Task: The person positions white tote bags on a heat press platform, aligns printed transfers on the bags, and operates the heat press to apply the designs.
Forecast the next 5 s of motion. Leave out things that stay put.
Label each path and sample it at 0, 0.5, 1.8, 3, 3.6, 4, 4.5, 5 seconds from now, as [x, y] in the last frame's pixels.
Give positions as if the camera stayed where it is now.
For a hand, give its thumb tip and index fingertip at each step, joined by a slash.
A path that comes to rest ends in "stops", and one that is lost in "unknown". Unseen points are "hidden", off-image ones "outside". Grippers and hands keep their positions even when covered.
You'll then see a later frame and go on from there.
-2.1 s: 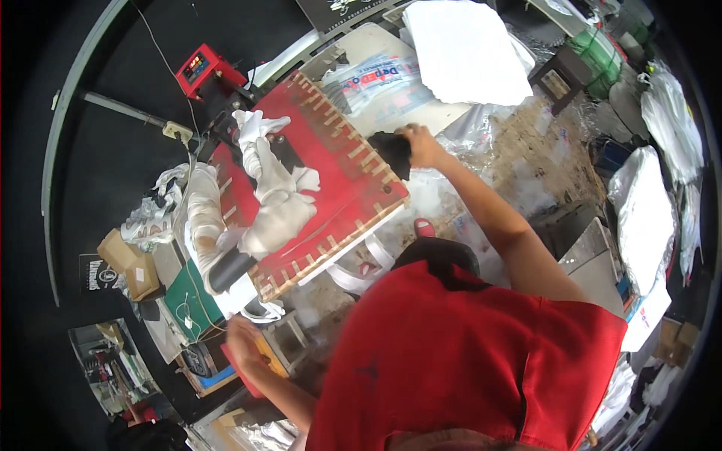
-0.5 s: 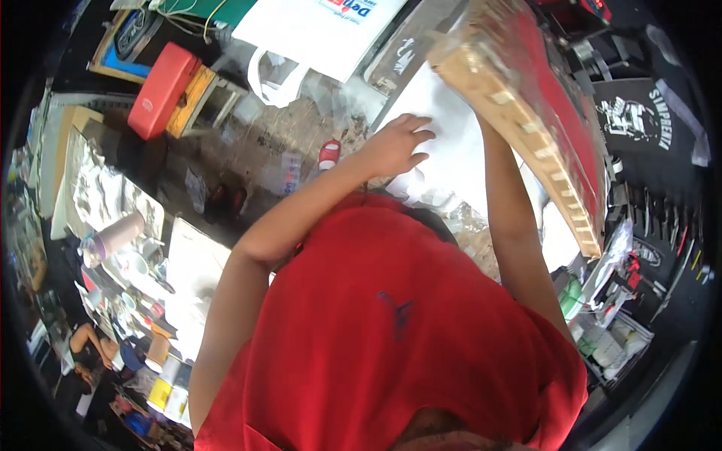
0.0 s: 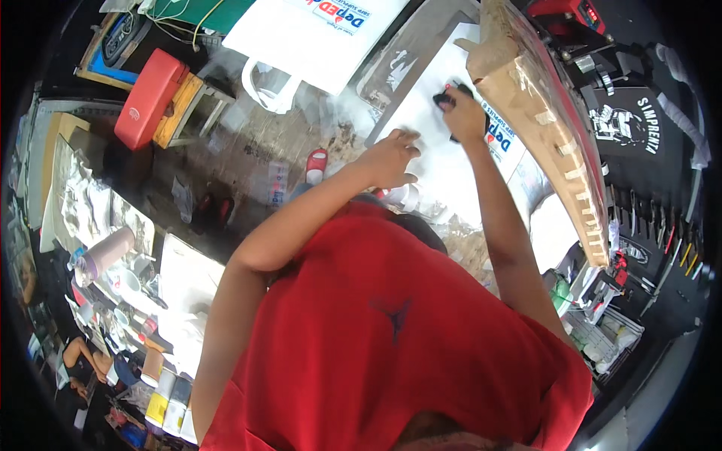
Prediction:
black cloth: [453, 99] [483, 119] [527, 167] [507, 138] [480, 112] [466, 100] [507, 132] [464, 253]
left hand: [413, 180]/[417, 153] [405, 171]/[411, 149] [411, 160]/[413, 141] [408, 160]/[412, 141] [420, 122]/[423, 89] [417, 125]/[427, 94] [412, 119]/[421, 95] [378, 144]/[369, 126]
right hand: [447, 97]/[451, 86] [469, 108]/[476, 107] [493, 153]/[494, 147] [473, 120]/[477, 114] [445, 79]/[448, 69] [457, 66]/[467, 56] [478, 106]/[482, 104] [472, 250]/[466, 253]

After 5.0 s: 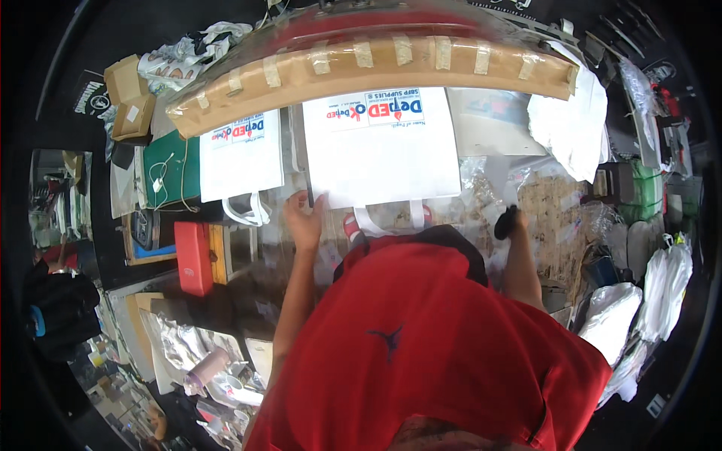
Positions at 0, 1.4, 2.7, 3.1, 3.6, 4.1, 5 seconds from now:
black cloth: [505, 222] [487, 131] stops
left hand: [333, 194]/[318, 186] [375, 124]/[352, 105] [368, 121]/[351, 99] [366, 121]/[350, 100] [365, 118]/[349, 99] [358, 114]/[339, 95] [297, 107]/[267, 108]
right hand: [528, 210]/[527, 217] [643, 26]/[636, 20] [382, 90]/[391, 85] [387, 89]/[393, 84] [389, 91]/[395, 85] [393, 92]/[398, 88] [403, 89]/[407, 84]

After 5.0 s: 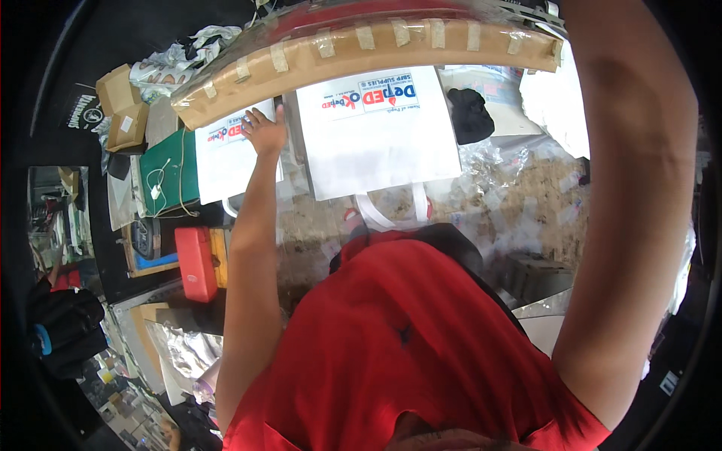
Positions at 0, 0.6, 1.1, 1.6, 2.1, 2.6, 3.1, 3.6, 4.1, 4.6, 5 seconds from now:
black cloth: [469, 115] [469, 115] [469, 115] [469, 115] [469, 115] [469, 115] [469, 115] [469, 115] [450, 130] [430, 168] [430, 168]
red heat press lid with handle: [367, 34] [375, 49] [363, 94] [367, 96] [366, 96] [358, 93] [385, 96] stops
printed logo transfer sheet: hidden hidden hidden hidden hidden hidden hidden [515, 118] [507, 126] [505, 130] [507, 135]
left hand: [283, 105]/[253, 110] [252, 118]/[236, 123] [345, 147]/[345, 105] [409, 166]/[397, 138] [412, 161]/[400, 142] [399, 146]/[395, 142] [302, 135]/[304, 128] [300, 250]/[305, 260] [338, 279]/[346, 285] [327, 261]/[329, 267] [360, 279]/[357, 279]
right hand: [398, 68]/[400, 65] outside [383, 162]/[403, 164] [392, 180]/[390, 170] [403, 184]/[402, 175] [396, 168]/[398, 165] [429, 128]/[428, 130] [485, 108]/[483, 102] [481, 120]/[486, 108] [505, 141]/[499, 116] [510, 139]/[501, 122]

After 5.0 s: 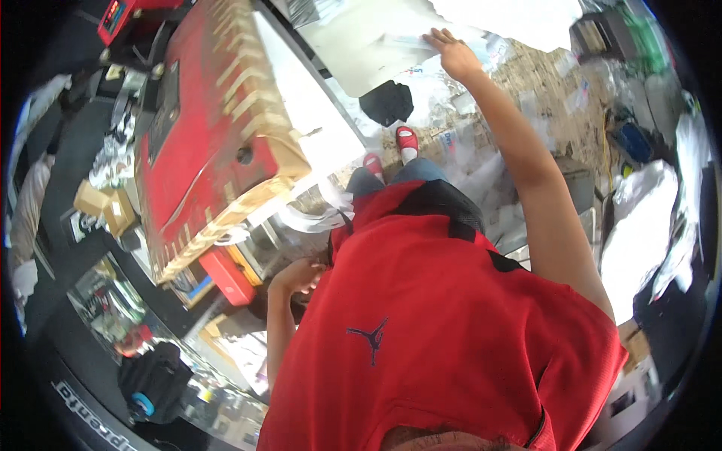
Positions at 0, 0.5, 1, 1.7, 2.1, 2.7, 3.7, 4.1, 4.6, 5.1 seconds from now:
black cloth: [386, 103] [386, 103] [386, 103] [459, 168] [503, 91] [357, 34] stops
white tote bag: [316, 113] [316, 113] [316, 113] [316, 113] [316, 113] [316, 113] [226, 170] [230, 184] [186, 199] [202, 182]
printed logo transfer sheet: [440, 47] [543, 193] [543, 256] [532, 226] [542, 208] [481, 155] [308, 118] [313, 120] [315, 122] [325, 141]
left hand: [322, 273]/[324, 270] [437, 183]/[425, 175] [396, 144]/[391, 140] [441, 156]/[444, 151] [489, 107]/[499, 104] [310, 140]/[304, 139] [244, 194]/[240, 202] [242, 232]/[244, 219] [189, 242]/[190, 241] [210, 232]/[214, 237]
right hand: [445, 51]/[425, 35] [534, 204]/[535, 201] [527, 273]/[529, 269] [524, 237]/[523, 237] [532, 216]/[532, 217] [485, 139]/[482, 139] [320, 124]/[311, 104] [325, 122]/[318, 114] [322, 122]/[318, 116] [332, 142]/[334, 138]

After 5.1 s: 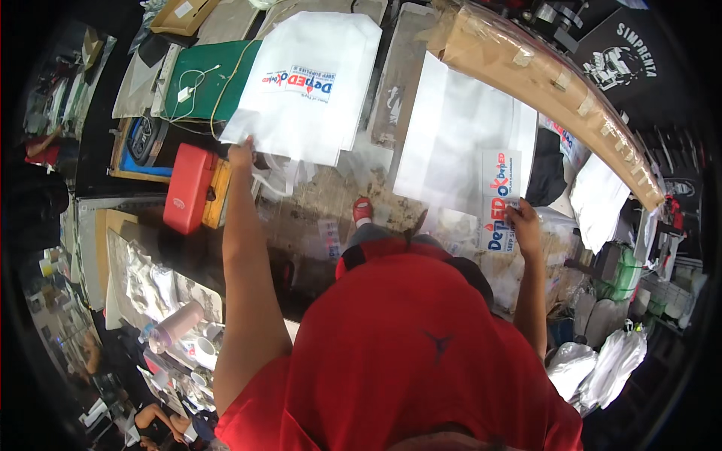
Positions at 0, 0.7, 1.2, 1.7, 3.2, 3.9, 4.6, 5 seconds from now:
printed logo transfer sheet: [501, 201] [478, 192] [496, 179] [526, 207] [479, 154] [471, 127] [501, 133] [470, 121]
left hand: [251, 135]/[248, 143] [328, 125]/[326, 124] [432, 161]/[436, 151] [445, 188]/[447, 192] [476, 113]/[462, 116] [477, 113]/[481, 116] [446, 104]/[450, 113] [428, 105]/[419, 90]
right hand: [510, 207]/[507, 204] [498, 203]/[497, 198] [532, 209]/[534, 199] [559, 227]/[568, 225] [522, 198]/[497, 161] [475, 123]/[461, 124] [551, 154]/[515, 138] [501, 137]/[505, 136]

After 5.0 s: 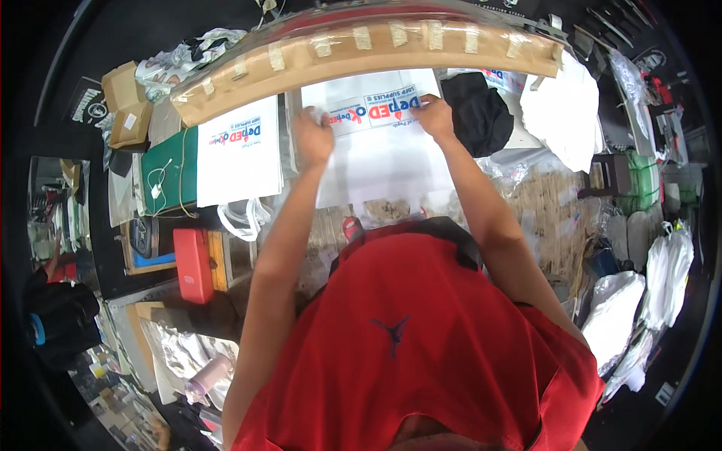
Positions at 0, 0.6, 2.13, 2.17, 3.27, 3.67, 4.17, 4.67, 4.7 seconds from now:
red heat press lid with handle: [367, 43] [367, 43] [367, 43] [367, 43] [366, 37] [368, 37] [370, 45] [382, 105] [381, 104]
left hand: [326, 117]/[313, 108] [384, 152]/[367, 126] [382, 152]/[365, 124] unknown
right hand: [411, 108]/[418, 105] [397, 144]/[414, 115] [420, 186]/[427, 154] [436, 205]/[435, 176] [410, 51]/[429, 8] [393, 16]/outside outside [377, 183]/[383, 174] [380, 183]/[384, 175]

